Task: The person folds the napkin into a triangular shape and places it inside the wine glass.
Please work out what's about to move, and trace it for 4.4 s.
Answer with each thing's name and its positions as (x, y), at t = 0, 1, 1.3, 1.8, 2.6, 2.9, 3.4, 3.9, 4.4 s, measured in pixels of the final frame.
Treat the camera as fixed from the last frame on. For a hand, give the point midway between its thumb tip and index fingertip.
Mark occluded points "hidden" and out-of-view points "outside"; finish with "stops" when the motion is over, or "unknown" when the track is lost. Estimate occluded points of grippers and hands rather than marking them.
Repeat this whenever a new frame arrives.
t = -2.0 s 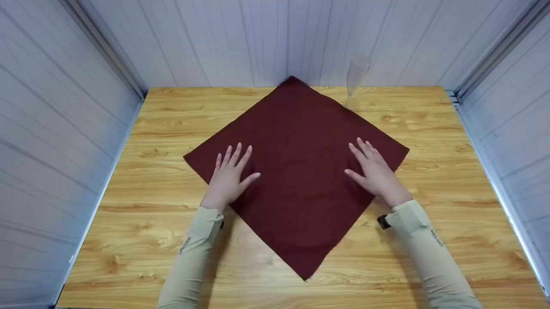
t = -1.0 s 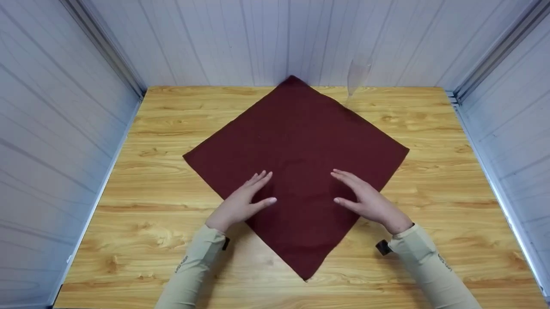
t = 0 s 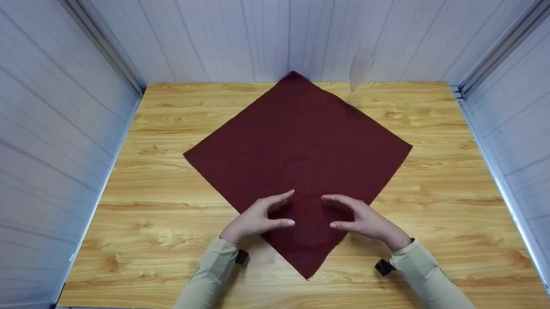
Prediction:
left hand: (291, 206) (296, 219) (296, 220) (292, 222) (289, 222) (288, 222) (287, 224) (283, 219) (283, 211)
right hand: (325, 210) (324, 229) (323, 229) (322, 231) (319, 227) (316, 223) (317, 214) (317, 216) (316, 222)

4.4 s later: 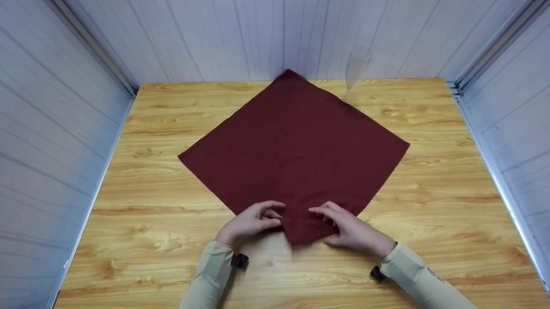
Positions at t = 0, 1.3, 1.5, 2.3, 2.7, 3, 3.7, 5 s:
dark red cloth napkin: (295, 158) (294, 155) (294, 153) (294, 149) (294, 151) (296, 157) (299, 169) (299, 159)
left hand: (280, 213) (272, 195) (272, 183) (272, 163) (272, 168) (275, 175) (269, 193) (265, 158)
right hand: (314, 223) (322, 190) (321, 180) (317, 159) (320, 162) (323, 170) (333, 188) (327, 148)

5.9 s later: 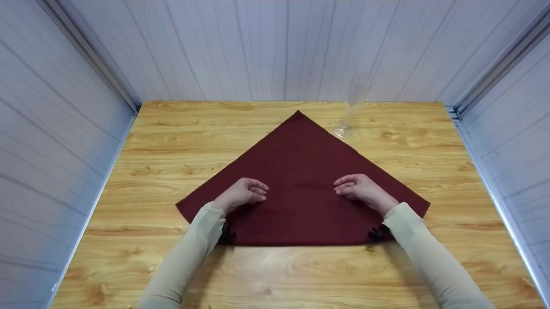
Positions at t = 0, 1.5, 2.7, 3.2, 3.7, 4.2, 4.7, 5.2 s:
left hand: (264, 194) (258, 171) (256, 174) (256, 187) (255, 193) (255, 181) (257, 166) (251, 171)
right hand: (332, 187) (335, 164) (339, 170) (340, 178) (340, 182) (339, 171) (340, 159) (345, 165)

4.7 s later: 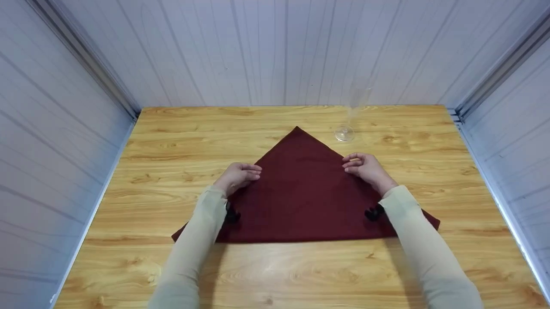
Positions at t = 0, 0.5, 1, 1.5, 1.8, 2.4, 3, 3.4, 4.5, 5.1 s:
dark red cloth napkin: (302, 199) (303, 199) (303, 207) (303, 207) (303, 205) (303, 206) (302, 212) stops
left hand: (257, 172) (251, 178) (250, 186) (251, 184) (251, 177) (250, 176) (260, 171) (267, 165) stops
right hand: (341, 165) (346, 171) (347, 177) (341, 172) (341, 166) (343, 166) (334, 164) (326, 157) (316, 149) (320, 151)

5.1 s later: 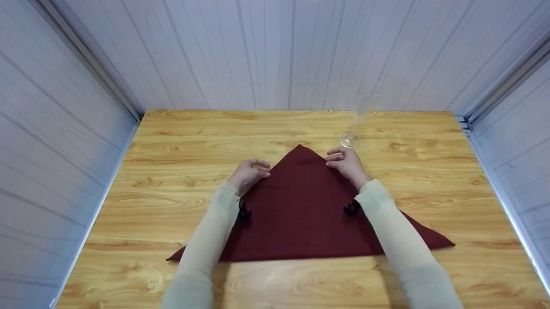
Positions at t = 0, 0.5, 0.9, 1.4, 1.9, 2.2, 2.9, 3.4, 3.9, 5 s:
dark red cloth napkin: (305, 219) (305, 218) (305, 218) (304, 219) (306, 218) (306, 218) (310, 207) (310, 194) stops
left hand: (267, 168) (251, 182) (246, 184) (240, 188) (256, 224) (261, 224) (266, 213) unknown
right hand: (325, 157) (352, 176) (358, 181) (370, 185) (364, 219) (361, 221) (362, 210) (362, 198) (342, 208) (312, 234)

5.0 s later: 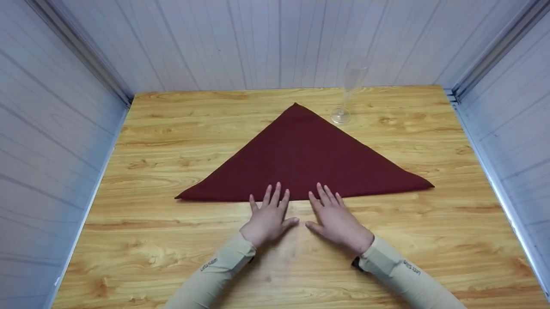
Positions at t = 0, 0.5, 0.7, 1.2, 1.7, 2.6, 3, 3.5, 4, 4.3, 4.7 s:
dark red cloth napkin: (302, 167) (302, 167) (302, 167) (302, 167) (302, 167) (302, 167) (300, 165) (296, 163) (287, 160) stops
left hand: (291, 203) (258, 201) (243, 198) (216, 200) (220, 197) (287, 173) unknown
right hand: (305, 206) (332, 201) (346, 198) (384, 192) (395, 192) (319, 183) (315, 179) (311, 174) (308, 167) (295, 170) (292, 173)

